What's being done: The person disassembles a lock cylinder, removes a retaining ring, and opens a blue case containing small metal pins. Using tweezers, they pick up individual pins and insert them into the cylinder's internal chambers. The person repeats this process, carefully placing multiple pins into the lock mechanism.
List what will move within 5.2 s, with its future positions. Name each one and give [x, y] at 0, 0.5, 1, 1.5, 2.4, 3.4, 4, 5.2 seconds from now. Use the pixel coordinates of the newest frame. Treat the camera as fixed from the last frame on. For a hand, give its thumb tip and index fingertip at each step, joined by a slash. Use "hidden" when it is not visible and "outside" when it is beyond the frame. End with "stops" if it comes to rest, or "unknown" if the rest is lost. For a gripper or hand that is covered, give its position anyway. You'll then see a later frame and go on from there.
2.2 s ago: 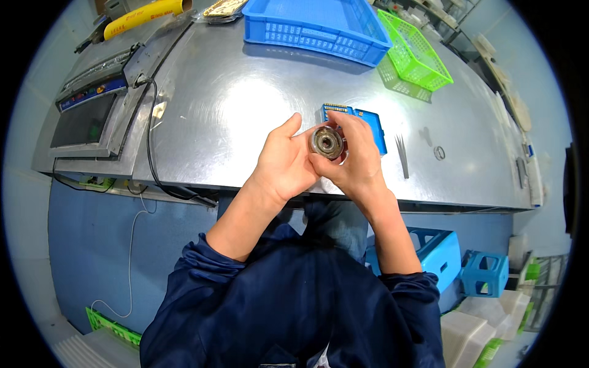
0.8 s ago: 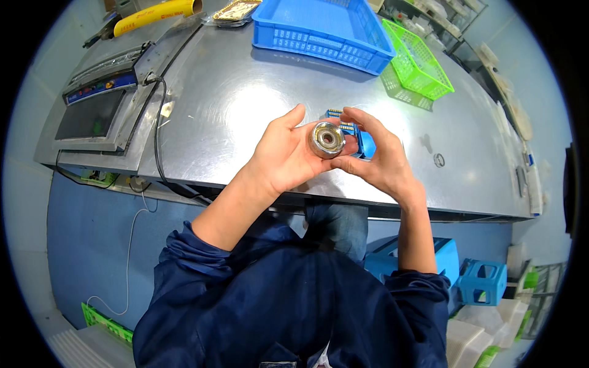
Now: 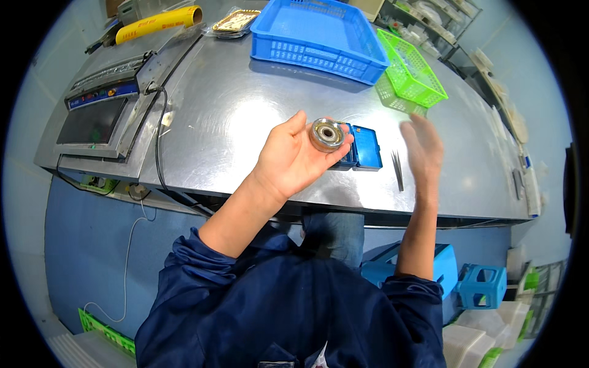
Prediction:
metal tweezers: [398, 171] [394, 162] [380, 136] [363, 138] [349, 130] [340, 136] [337, 136] [334, 140]
left hand: [301, 111]/[339, 121] [300, 116]/[336, 124] [308, 122]/[338, 130] [310, 119]/[339, 129] [303, 115]/[328, 117] [309, 123]/[333, 123] stops
right hand: [402, 126]/[413, 115] [395, 163]/[400, 160] [374, 138]/[376, 134] [340, 158]/[348, 119] [347, 134]/[359, 133] [348, 141]/[352, 133] [347, 141]/[351, 134] [343, 145]/[347, 137]

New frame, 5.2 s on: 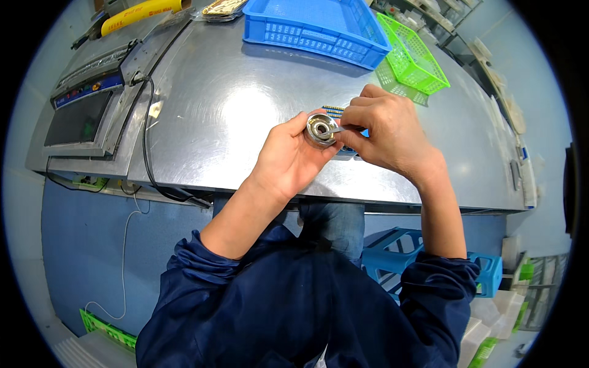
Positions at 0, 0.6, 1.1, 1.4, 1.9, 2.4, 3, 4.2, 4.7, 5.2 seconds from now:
round metal lock cylinder: [322, 129] [321, 129] [320, 129] [321, 131] [316, 129] [306, 122] [309, 124] hidden hidden [292, 133]
metal tweezers: [338, 130] [339, 128] [338, 130] [337, 132] [343, 119] [327, 151] [327, 151] [341, 131] stops
left hand: [304, 111]/[330, 111] [302, 111]/[329, 110] [302, 112]/[330, 111] [304, 112]/[331, 112] [294, 113]/[322, 111] [272, 108]/[309, 106] [277, 110]/[312, 108] unknown
right hand: [347, 135]/[351, 126] [345, 133]/[357, 132] [344, 135]/[354, 134] [342, 136]/[351, 134] [349, 124]/[353, 123] [331, 163]/[338, 163] [331, 161]/[338, 168] [344, 139]/[346, 147] stops

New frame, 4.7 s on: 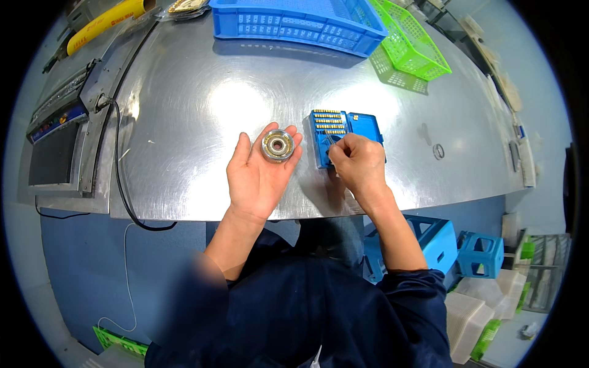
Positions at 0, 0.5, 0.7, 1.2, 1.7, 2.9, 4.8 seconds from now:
round metal lock cylinder: hidden [278, 146] [279, 145] [277, 146] [275, 146] [280, 140] [298, 146]
metal tweezers: [333, 142] [331, 142] [333, 144] [404, 144] [409, 163] stops
right hand: [337, 147]/[341, 155] [336, 147]/[340, 156] [337, 148]/[341, 156] [406, 147]/[410, 150] [359, 123]/[356, 117] [346, 157]/[346, 144] [310, 171]/[312, 170]

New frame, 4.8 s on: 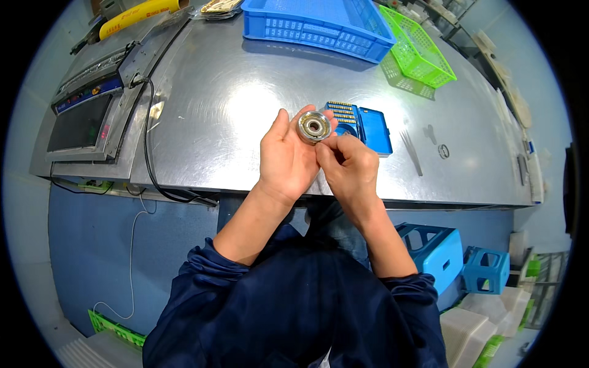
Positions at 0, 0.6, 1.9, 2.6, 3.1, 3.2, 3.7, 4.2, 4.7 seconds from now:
round metal lock cylinder: [314, 127] [311, 127] [328, 136] [328, 146] [324, 130] [322, 129] [326, 126] [323, 121] [319, 125]
metal tweezers: [412, 153] [412, 153] [412, 153] [412, 153] [412, 153] [412, 153] [411, 139] [357, 120] [335, 126]
left hand: [279, 113]/[314, 108] [279, 112]/[312, 108] [301, 103]/[344, 113] [298, 101]/[343, 121] [297, 108]/[334, 111] [299, 108]/[333, 112] [308, 106]/[342, 114] [302, 99]/[337, 104] [300, 105]/[330, 109]
right hand: [323, 147]/[325, 147] [328, 149]/[343, 147] [328, 156]/[323, 103] [328, 166]/[326, 109] [389, 122]/[397, 99] [414, 128]/[422, 117] [414, 140]/[416, 140] [361, 126]/[368, 121] [348, 129]/[343, 119]

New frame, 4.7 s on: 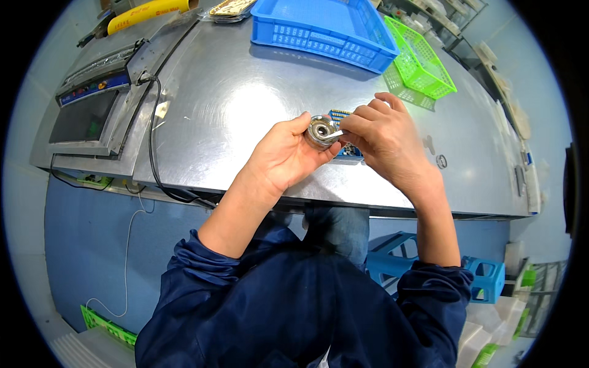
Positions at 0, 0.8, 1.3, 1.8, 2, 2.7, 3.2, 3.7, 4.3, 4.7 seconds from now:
round metal lock cylinder: [322, 132] [327, 137] [309, 130] [308, 131] [310, 130] [296, 131] [299, 136] stops
metal tweezers: [339, 133] [343, 141] [349, 149] [325, 154] [325, 152] [351, 139] [349, 131] stops
left hand: [305, 112]/[334, 116] [309, 118]/[337, 125] [277, 116]/[313, 116] [277, 118]/[312, 115] [279, 117]/[314, 115] [270, 119]/[298, 117] [269, 123]/[300, 119] unknown
right hand: [351, 136]/[346, 127] [352, 143]/[347, 133] [347, 161]/[350, 154] [328, 165]/[337, 176] [327, 164]/[337, 174] [355, 149]/[359, 158] [355, 142]/[358, 148] [352, 142]/[355, 147] [352, 141]/[356, 146] [354, 136]/[357, 142]

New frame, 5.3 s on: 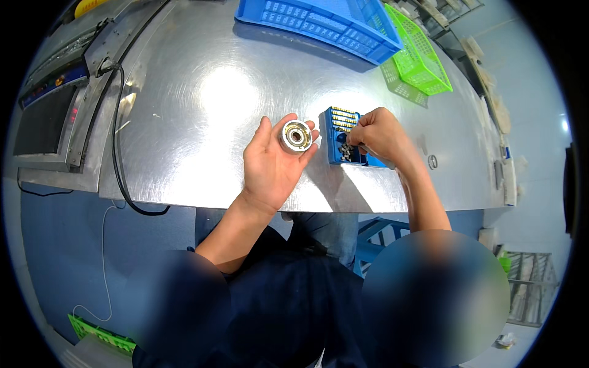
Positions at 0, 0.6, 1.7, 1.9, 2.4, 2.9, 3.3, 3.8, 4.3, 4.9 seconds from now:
round metal lock cylinder: [296, 136] [293, 136] [289, 135] [288, 134] [298, 130] [314, 134] stops
metal tweezers: [352, 134] [400, 136] [410, 165] stops
small brass pin: hidden hidden hidden hidden hidden [331, 167] [329, 164] [326, 156] hidden hidden
left hand: [261, 119]/[297, 117] [260, 120]/[296, 117] [255, 118]/[292, 116] [254, 118]/[291, 116] [262, 112]/[301, 112] [274, 110]/[319, 113] [276, 113]/[320, 115] unknown
right hand: [351, 137]/[355, 143] [395, 124]/[398, 132] [373, 127]/[371, 122] [369, 127]/[367, 125] [363, 153]/[359, 150] [336, 169]/[336, 162] [336, 169]/[338, 170] [330, 163]/[334, 164] [327, 158]/[333, 159] [348, 157]/[371, 143]

